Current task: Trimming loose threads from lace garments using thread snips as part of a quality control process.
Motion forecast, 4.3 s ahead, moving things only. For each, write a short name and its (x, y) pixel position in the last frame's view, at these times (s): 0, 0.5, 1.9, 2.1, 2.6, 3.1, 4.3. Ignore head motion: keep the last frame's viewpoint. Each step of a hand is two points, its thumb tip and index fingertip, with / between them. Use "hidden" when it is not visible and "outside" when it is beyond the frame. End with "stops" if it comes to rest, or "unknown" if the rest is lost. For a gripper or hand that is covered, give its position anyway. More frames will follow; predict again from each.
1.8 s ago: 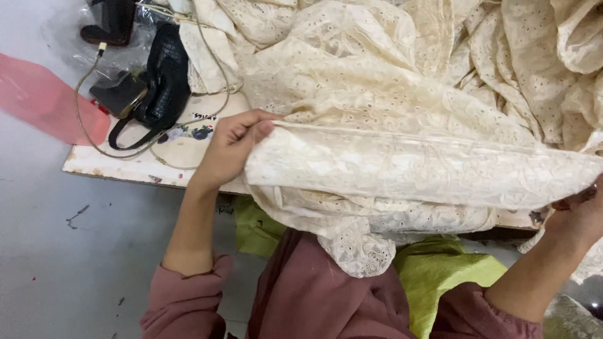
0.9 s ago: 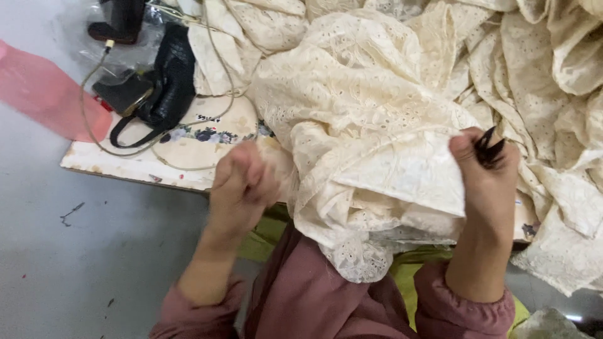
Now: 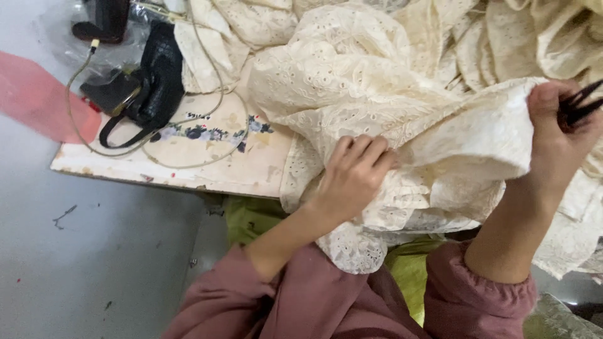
black thread snips: (579, 105) (596, 65) outside (584, 157) (382, 170) (568, 155) (448, 194)
cream lace garment: (386, 127) (398, 132) (355, 72) (356, 99) (361, 107) (371, 128) (375, 119)
left hand: (381, 170)/(392, 162) (325, 179)/(335, 180) (186, 3)/outside (191, 69)/(208, 82) (237, 125)/(253, 142) (261, 133)/(245, 152) (373, 188)/(376, 182)
right hand: (544, 84)/(539, 101) (570, 40)/(560, 63) outside/(588, 113) (579, 137)/(560, 127) (358, 174)/(365, 150) (536, 126)/(539, 138) (404, 200)/(413, 170)

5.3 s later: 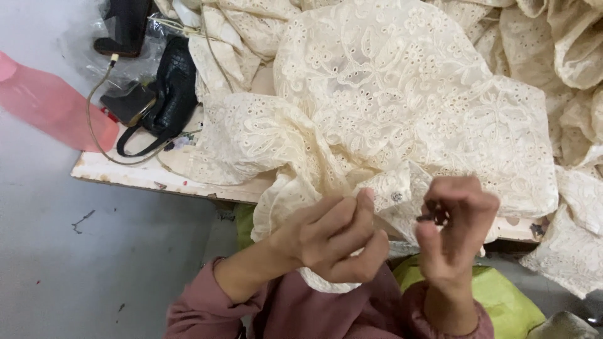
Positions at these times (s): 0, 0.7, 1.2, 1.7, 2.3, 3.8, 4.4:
black thread snips: (434, 214) (405, 207) (493, 171) (520, 282) (553, 129) hidden hidden
cream lace garment: (391, 127) (393, 128) (393, 125) (395, 119) (350, 129) (436, 179) (414, 142)
left hand: (374, 195)/(377, 236) (390, 216)/(382, 242) (358, 191)/(363, 169) (376, 172)/(376, 160) (266, 201)/(275, 192) (327, 153)/(331, 122) (290, 36)/(266, 27)
right hand: (426, 228)/(448, 195) (399, 205)/(406, 199) (452, 168)/(461, 158) (531, 267)/(497, 255) (522, 127)/(526, 105) (577, 187)/(597, 164) outside

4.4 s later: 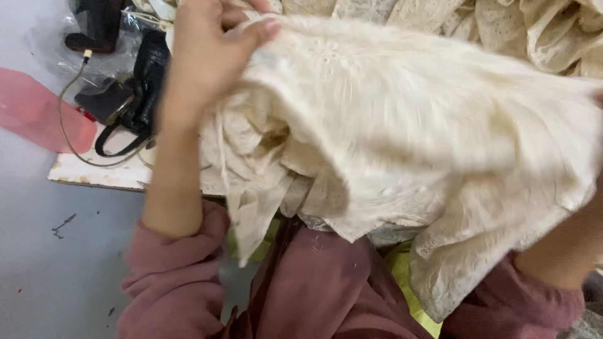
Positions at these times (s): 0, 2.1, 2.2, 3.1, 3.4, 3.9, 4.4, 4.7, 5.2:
black thread snips: hidden (549, 214) (461, 182) (493, 220) (502, 231) (485, 207) (436, 116) (415, 47) outside
cream lace garment: (396, 132) (397, 158) (392, 152) (423, 145) (411, 168) (439, 283) hidden hidden hidden
left hand: (263, 26)/(238, 18) (291, 164)/(273, 152) (298, 177)/(295, 177) (337, 159)/(337, 155) (380, 173)/(386, 156) (412, 226)/(414, 193) outside outside (367, 144)/(345, 162)
right hand: (580, 94)/(594, 102) (488, 170)/(502, 147) (425, 163)/(452, 124) unknown

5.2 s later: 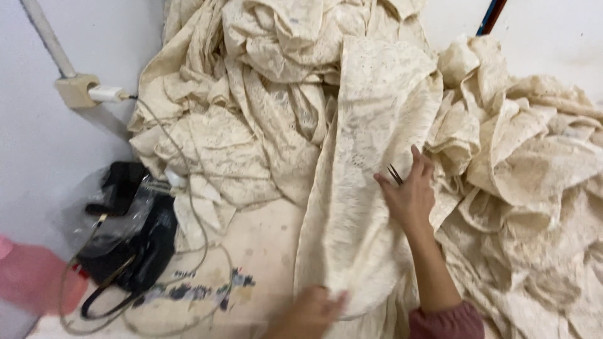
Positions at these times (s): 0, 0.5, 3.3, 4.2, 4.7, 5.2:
black thread snips: (396, 176) (310, 333) hidden (506, 192) (500, 190) (494, 188)
cream lace garment: (372, 174) (366, 227) (293, 249) (312, 250) (381, 251) (338, 236)
left hand: (345, 294)/(327, 312) (260, 260)/(271, 249) (310, 273)/(347, 262) outside/(416, 268) (323, 188)/(324, 207) (274, 190)/(265, 157)
right hand: (375, 175)/(413, 149) (304, 337)/(288, 324) (524, 279)/(531, 311) (499, 163)/(514, 197) unknown

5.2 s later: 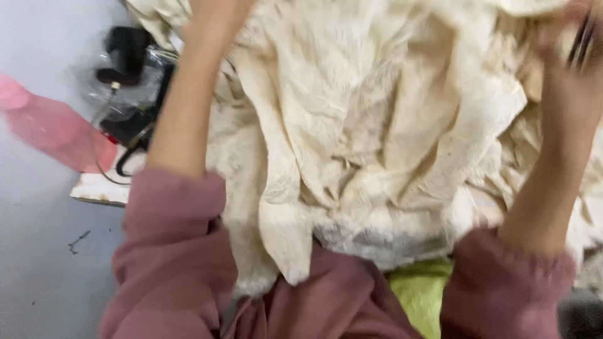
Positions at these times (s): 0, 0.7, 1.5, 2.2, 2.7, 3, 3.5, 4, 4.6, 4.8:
black thread snips: (582, 42) (516, 188) (409, 194) (449, 248) (509, 239) (486, 211) (502, 239) (463, 243) (411, 232) (414, 232)
cream lace garment: (367, 108) (362, 152) (359, 147) (362, 151) stops
left hand: (298, 50)/(287, 3) (233, 145)/(237, 137) (362, 212)/(363, 200) (343, 209)/(345, 229) (344, 203)/(354, 206) (350, 202)/(368, 198) (369, 221)/(352, 254) (368, 224)/(338, 257) (372, 226)/(350, 250) (372, 227)/(343, 256)
right hand: (533, 35)/outside (437, 180)/(448, 177) (380, 184)/(389, 168) (448, 216)/(442, 219) (488, 211)/(489, 217) (480, 206)/(463, 188) (486, 211)/(481, 206) (451, 272)/(467, 226) (400, 239)/(412, 223) (404, 240)/(415, 221)

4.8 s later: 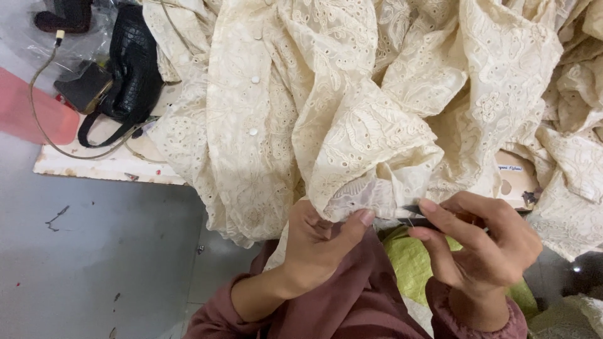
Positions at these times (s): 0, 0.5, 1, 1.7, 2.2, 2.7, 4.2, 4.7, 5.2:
black thread snips: (424, 218) (465, 224) (418, 217) (439, 221) (467, 207) (506, 291) (563, 226) (489, 241) (480, 245)
left hand: (372, 212)/(334, 248) (366, 213)/(368, 215) (356, 210)/(357, 179) (360, 217)/(364, 199) (386, 200)/(394, 207) (375, 193)/(377, 202) (362, 187)/(359, 207) (376, 197)/(382, 200) (319, 220)/(304, 202)
right hand: (411, 226)/(427, 204) (467, 237)/(466, 217) (410, 226)/(421, 205) (416, 203)/(420, 196) (439, 197)/(440, 199) (466, 280)/(458, 267) (531, 173)/(529, 170) (452, 223)/(446, 219) (439, 230)/(443, 224)

